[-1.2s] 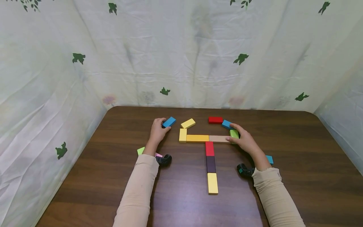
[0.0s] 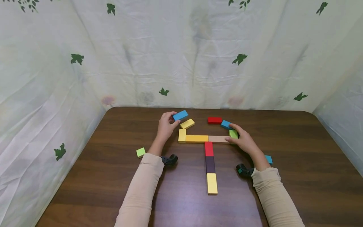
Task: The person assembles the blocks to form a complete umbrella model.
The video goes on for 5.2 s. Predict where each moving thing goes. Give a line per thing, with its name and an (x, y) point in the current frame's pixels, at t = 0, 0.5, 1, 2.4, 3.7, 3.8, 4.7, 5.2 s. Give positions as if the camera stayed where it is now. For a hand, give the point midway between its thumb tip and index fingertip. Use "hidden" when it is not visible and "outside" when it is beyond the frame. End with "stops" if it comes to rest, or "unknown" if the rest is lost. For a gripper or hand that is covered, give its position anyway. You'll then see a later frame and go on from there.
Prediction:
blue rectangular block: (180, 115) (190, 115) (197, 116) (201, 120) stops
left hand: (173, 117) (182, 116) (188, 117) (193, 119) (190, 121) (190, 121) (182, 113) (168, 119)

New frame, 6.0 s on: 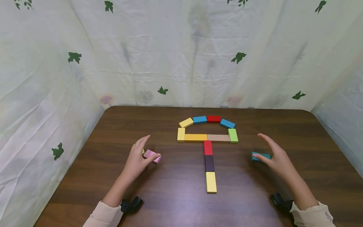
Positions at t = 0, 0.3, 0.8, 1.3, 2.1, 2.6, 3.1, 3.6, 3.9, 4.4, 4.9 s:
teal-blue rectangular block: (261, 156) (261, 156) (261, 156) (261, 156) (260, 157) (252, 157) (239, 166) (227, 177) (221, 185) (215, 197) (210, 204)
pink rectangular block: (152, 155) (152, 155) (152, 155) (152, 155) (155, 158) (160, 159) (168, 164) (173, 170) (176, 174) (180, 178) (184, 185)
left hand: (150, 145) (147, 152) (149, 156) (148, 156) (151, 157) (156, 159) (164, 165) (169, 171) (172, 174) (176, 179) (180, 185)
right hand: (250, 144) (254, 150) (256, 153) (255, 156) (255, 157) (248, 158) (236, 167) (225, 178) (218, 186) (211, 197) (206, 204)

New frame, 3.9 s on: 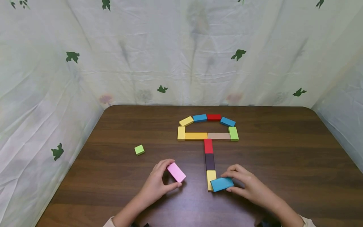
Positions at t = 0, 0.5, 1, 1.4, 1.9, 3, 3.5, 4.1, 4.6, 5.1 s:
teal-blue rectangular block: (222, 184) (215, 196) (211, 203) (209, 203) (209, 202) stops
pink rectangular block: (176, 173) (181, 177) (185, 184) (186, 186) (186, 187) (190, 188) (192, 189) stops
left hand: (173, 173) (177, 178) (181, 184) (182, 187) (182, 187) (186, 187) (188, 187) (189, 188) (177, 172) (148, 150)
right hand: (219, 184) (212, 196) (207, 202) (205, 203) (205, 200) (204, 194) stops

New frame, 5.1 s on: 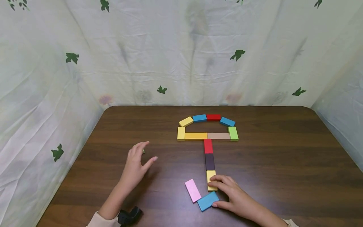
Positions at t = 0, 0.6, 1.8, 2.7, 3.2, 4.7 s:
small lime green square block: (139, 150) (139, 150) (140, 148) (156, 150) (168, 159) (180, 169)
left hand: (148, 151) (136, 148) (135, 149) (150, 153) (163, 161) (174, 169)

